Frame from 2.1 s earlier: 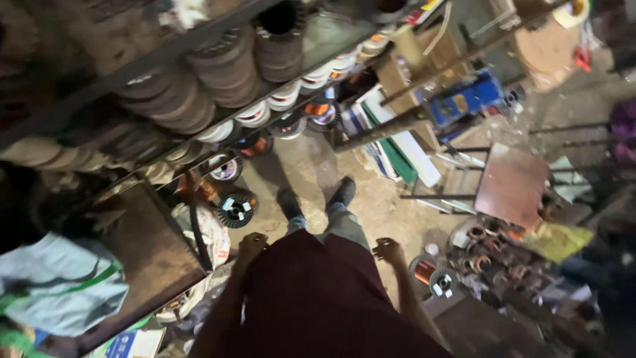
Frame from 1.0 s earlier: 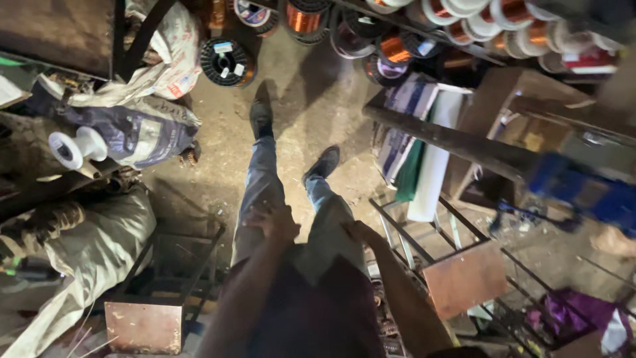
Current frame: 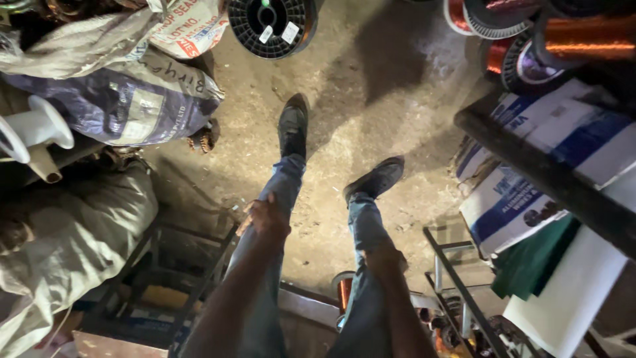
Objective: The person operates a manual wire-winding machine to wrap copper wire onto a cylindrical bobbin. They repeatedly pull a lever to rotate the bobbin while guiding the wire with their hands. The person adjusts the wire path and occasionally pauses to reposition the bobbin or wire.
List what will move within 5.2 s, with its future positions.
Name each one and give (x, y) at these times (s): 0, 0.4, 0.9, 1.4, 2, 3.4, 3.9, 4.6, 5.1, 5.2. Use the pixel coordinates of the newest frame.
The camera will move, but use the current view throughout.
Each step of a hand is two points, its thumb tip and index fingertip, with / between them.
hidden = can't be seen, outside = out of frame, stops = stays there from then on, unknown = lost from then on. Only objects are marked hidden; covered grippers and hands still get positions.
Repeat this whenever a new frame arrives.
black spool of copper wire: (270, 22) (270, 22) (298, 18) (323, 27) (428, 79) (409, 96) stops
left hand: (287, 212)/(277, 190) (300, 165)/(297, 140) (283, 40)/outside (304, 41)/outside (428, 112)/(422, 79) (369, 169)/(369, 161) (364, 165)/(369, 158) (299, 236)/(317, 213) (333, 250)/(344, 236) (363, 266)/(367, 249)
right hand: (366, 249)/(374, 242) (336, 201)/(347, 193) (336, 174)/(342, 168) (346, 154)/(347, 156) (418, 110)/(411, 90) (416, 128)/(414, 123) (414, 129)/(410, 128) (324, 239)/(325, 236) (357, 312)/(355, 302) (382, 324)/(382, 315)

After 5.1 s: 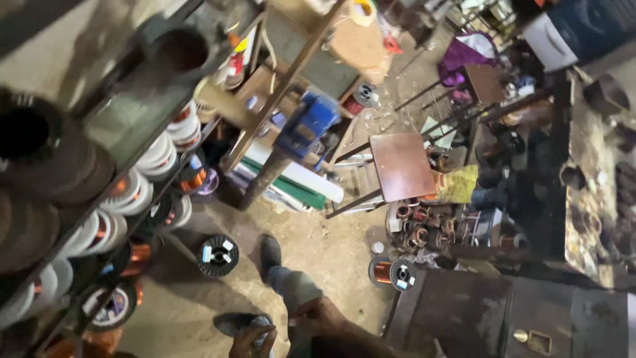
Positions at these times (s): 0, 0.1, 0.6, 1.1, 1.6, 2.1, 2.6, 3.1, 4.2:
wooden winding arm with two bobbins: (278, 92) (278, 92) (278, 92) (278, 92) (278, 92) (278, 92) (278, 92) (278, 92) (322, 93)
crank handle of blue winding machine: hidden hidden (321, 146) (321, 146) (321, 146) (321, 146) (321, 146) (321, 146) (329, 180)
left hand: (271, 331)/(264, 323) (270, 319)/(262, 316) (271, 259)/(258, 240) (205, 170)/(201, 159) (227, 174)/(229, 161) (221, 199)/(222, 197) (226, 227)/(229, 214) (238, 211)/(240, 208) (185, 235)/(195, 234)
right hand: (295, 324)/(295, 322) (303, 308)/(303, 306) (274, 244)/(270, 243) (313, 216)/(316, 215) (244, 195)/(257, 171) (235, 227)/(237, 220) (230, 205)/(229, 198) (247, 220)/(244, 211) (309, 183)/(321, 190)

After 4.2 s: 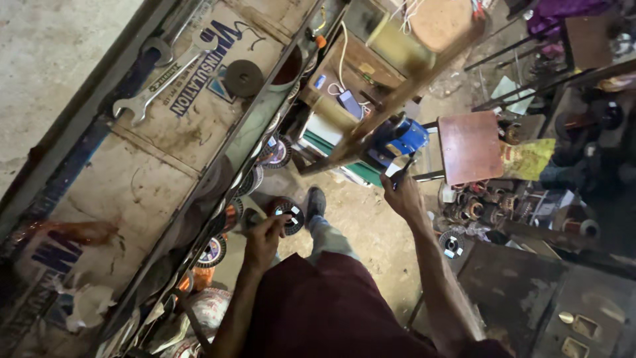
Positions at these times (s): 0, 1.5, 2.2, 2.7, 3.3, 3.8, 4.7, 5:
wooden winding arm with two bobbins: (402, 92) (373, 106) (372, 113) (380, 107) (376, 107) (374, 107) (371, 106) (376, 102)
crank handle of blue winding machine: (399, 173) (393, 172) (428, 137) (432, 162) (396, 178) (424, 139) (397, 173) (430, 159)
left hand: (281, 222)/(287, 220) (285, 210)/(281, 214) (286, 204)/(286, 214) (287, 202)/(286, 212) (286, 204)/(285, 214) (287, 201)/(280, 216) (288, 199)/(291, 210) (293, 195)/(296, 203)
right hand: (382, 178)/(391, 183) (391, 182)/(388, 178) (421, 128)/(422, 125) (446, 157)/(443, 156) (394, 188)/(393, 186) (416, 135)/(416, 129) (391, 176)/(393, 174) (444, 157)/(440, 153)

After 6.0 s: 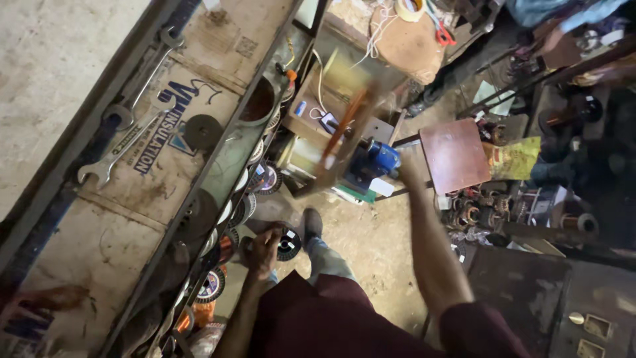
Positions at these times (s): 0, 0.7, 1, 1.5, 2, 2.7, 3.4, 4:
crank handle of blue winding machine: (399, 171) (400, 161) (393, 197) (381, 182) (411, 151) (418, 161) (396, 191) (398, 169)
right hand: (381, 154)/(381, 147) (389, 156)/(398, 156) (396, 204)/(393, 200) (380, 179)/(381, 179) (427, 135)/(425, 136) (427, 159)/(431, 149) (402, 199)/(402, 192) (391, 161)/(402, 147)

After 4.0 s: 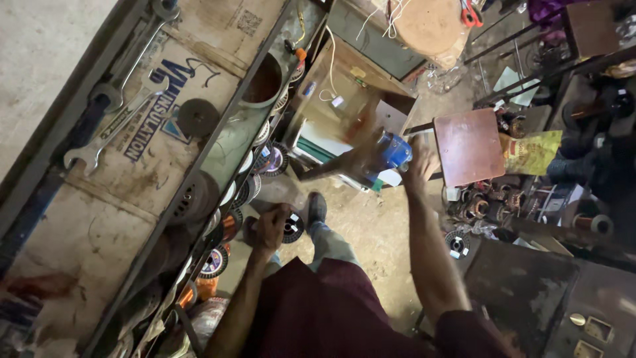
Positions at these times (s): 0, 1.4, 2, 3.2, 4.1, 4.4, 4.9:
wooden winding arm with two bobbins: (360, 124) (355, 115) (341, 132) (360, 111) (365, 112) stops
left hand: (285, 208)/(292, 214) (282, 192)/(279, 182) (263, 84)/(256, 76) (239, 36)/(237, 40) (328, 68)/(327, 73) (264, 74)/(255, 76) (365, 120)/(372, 99)
right hand: (402, 150)/(415, 135) (340, 165)/(315, 168) (328, 190)/(325, 172) (374, 133)/(365, 117) (379, 102)/(380, 101) (401, 117)/(402, 118) (403, 106)/(407, 103)

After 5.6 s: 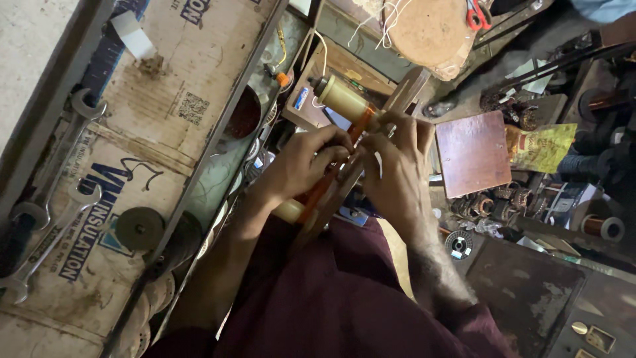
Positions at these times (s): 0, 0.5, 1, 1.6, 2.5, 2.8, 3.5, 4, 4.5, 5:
wooden winding arm with two bobbins: (348, 161) (348, 161) (348, 161) (348, 161) (327, 162) (355, 137) (342, 162) (343, 139) (342, 154) (342, 137)
crank handle of blue winding machine: hidden hidden hidden hidden (371, 209) (390, 192) (416, 201) (399, 191) (420, 206) (396, 185)
left hand: (344, 149)/(348, 144) (344, 148)/(346, 138) (346, 164)/(347, 152) (348, 157)/(348, 147) (285, 231)/(288, 214) (264, 254)/(265, 250) (268, 236)/(270, 234) (263, 242)/(265, 250) (263, 234)/(261, 249) (261, 236)/(259, 249)
right hand: (366, 152)/(366, 141) (348, 163)/(359, 146) (361, 139)/(354, 132) (361, 155)/(367, 148) (361, 205)/(391, 190) (372, 206)/(402, 188) (458, 167)/(447, 180) (380, 174)/(405, 156) (472, 181)/(467, 181) (391, 181)/(402, 170)

